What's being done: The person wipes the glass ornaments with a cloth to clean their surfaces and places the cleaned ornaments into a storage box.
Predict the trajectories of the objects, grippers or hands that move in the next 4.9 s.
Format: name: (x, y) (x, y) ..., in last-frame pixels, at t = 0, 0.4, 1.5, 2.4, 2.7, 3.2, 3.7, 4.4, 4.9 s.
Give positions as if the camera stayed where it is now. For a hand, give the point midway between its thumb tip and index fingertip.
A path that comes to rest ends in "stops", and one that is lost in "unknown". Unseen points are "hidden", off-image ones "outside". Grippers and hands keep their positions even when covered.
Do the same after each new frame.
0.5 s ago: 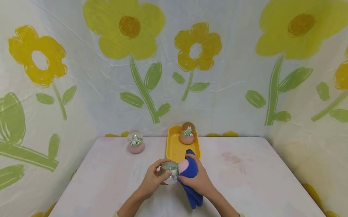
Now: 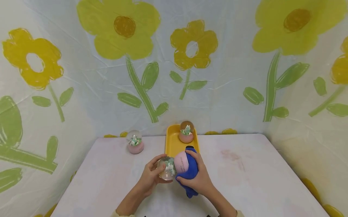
glass snow globe with pink base: (173, 166) (172, 169) (173, 171) (173, 170) (171, 170) (172, 175) (172, 175) (175, 168) (175, 165)
blue cleaning cloth: (190, 172) (189, 177) (190, 180) (189, 177) (188, 177) (188, 174) (190, 183) (191, 176) (187, 176)
left hand: (172, 160) (175, 170) (176, 171) (176, 173) (174, 170) (174, 166) (176, 176) (176, 165) (177, 159)
right hand: (187, 164) (185, 163) (187, 164) (185, 165) (185, 165) (183, 172) (185, 170) (191, 164) (192, 162)

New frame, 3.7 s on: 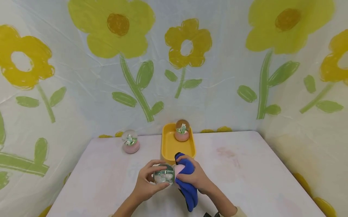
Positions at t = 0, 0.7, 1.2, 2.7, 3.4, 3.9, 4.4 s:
glass snow globe with pink base: (169, 174) (172, 167) (172, 163) (170, 135) (172, 136) stops
blue cleaning cloth: (187, 181) (187, 174) (184, 175) (207, 172) (207, 173) (202, 175) (201, 177)
left hand: (173, 175) (173, 163) (174, 158) (177, 130) (180, 131) (179, 133) (177, 131)
right hand: (182, 168) (188, 162) (189, 160) (212, 158) (210, 157) (207, 157) (206, 159)

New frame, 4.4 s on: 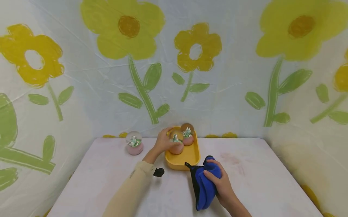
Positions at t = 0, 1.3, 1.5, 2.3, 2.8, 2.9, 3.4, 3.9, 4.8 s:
glass snow globe with pink base: (134, 143) (134, 143) (134, 143) (134, 143) (134, 145) (134, 146) (129, 154) (131, 158) (159, 158)
blue cleaning cloth: (206, 183) (204, 186) (202, 188) (201, 190) (202, 192) (202, 192) (197, 194) (195, 192) (196, 178)
left hand: (182, 135) (144, 156) (139, 155) (140, 147) (140, 149) (140, 150) (136, 159) (135, 160) (161, 159)
right hand: (211, 165) (206, 168) (204, 169) (202, 173) (205, 175) (205, 175) (197, 178) (194, 177) (198, 161)

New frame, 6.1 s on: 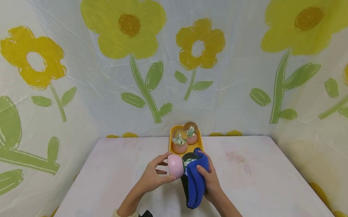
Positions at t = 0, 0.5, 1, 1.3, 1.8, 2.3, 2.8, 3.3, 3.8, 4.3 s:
glass snow globe with pink base: (183, 165) (184, 166) (184, 165) (181, 165) (180, 166) (179, 167) (183, 165) (181, 167) (178, 165) (175, 167)
blue cleaning cloth: (195, 178) (196, 179) (196, 176) (195, 173) (192, 171) (192, 173) (195, 172) (196, 176) (193, 171) (193, 177)
right hand: (203, 157) (204, 158) (201, 158) (194, 161) (190, 160) (190, 169) (191, 164) (194, 161) (194, 165) (189, 168)

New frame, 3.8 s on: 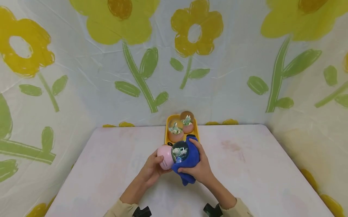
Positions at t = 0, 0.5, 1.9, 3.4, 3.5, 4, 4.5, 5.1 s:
glass snow globe with pink base: (173, 155) (170, 157) (173, 161) (169, 164) (171, 161) (176, 161) stops
blue cleaning cloth: (188, 161) (188, 166) (191, 173) (187, 176) (187, 173) (190, 172) (191, 173) (190, 177)
left hand: (172, 152) (173, 157) (177, 153) (172, 155) (172, 153) (175, 157) (176, 161) (177, 160)
right hand: (189, 154) (184, 158) (185, 164) (185, 162) (186, 159) (190, 156) stops

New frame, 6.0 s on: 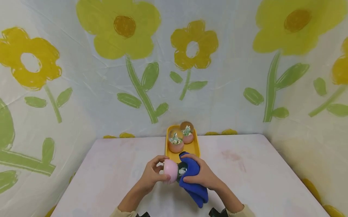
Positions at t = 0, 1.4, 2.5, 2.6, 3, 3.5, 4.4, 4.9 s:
glass snow globe with pink base: (177, 171) (172, 167) (173, 167) (174, 168) (175, 171) (176, 174) (169, 171) (166, 165)
blue cleaning cloth: (192, 179) (186, 167) (189, 174) (189, 175) (191, 177) (189, 177) (197, 168) (193, 174)
left hand: (176, 167) (172, 160) (173, 163) (172, 164) (177, 171) (182, 170) (169, 162) (166, 158)
right hand: (188, 167) (184, 168) (188, 163) (189, 162) (190, 162) (187, 162) (196, 155) (198, 158)

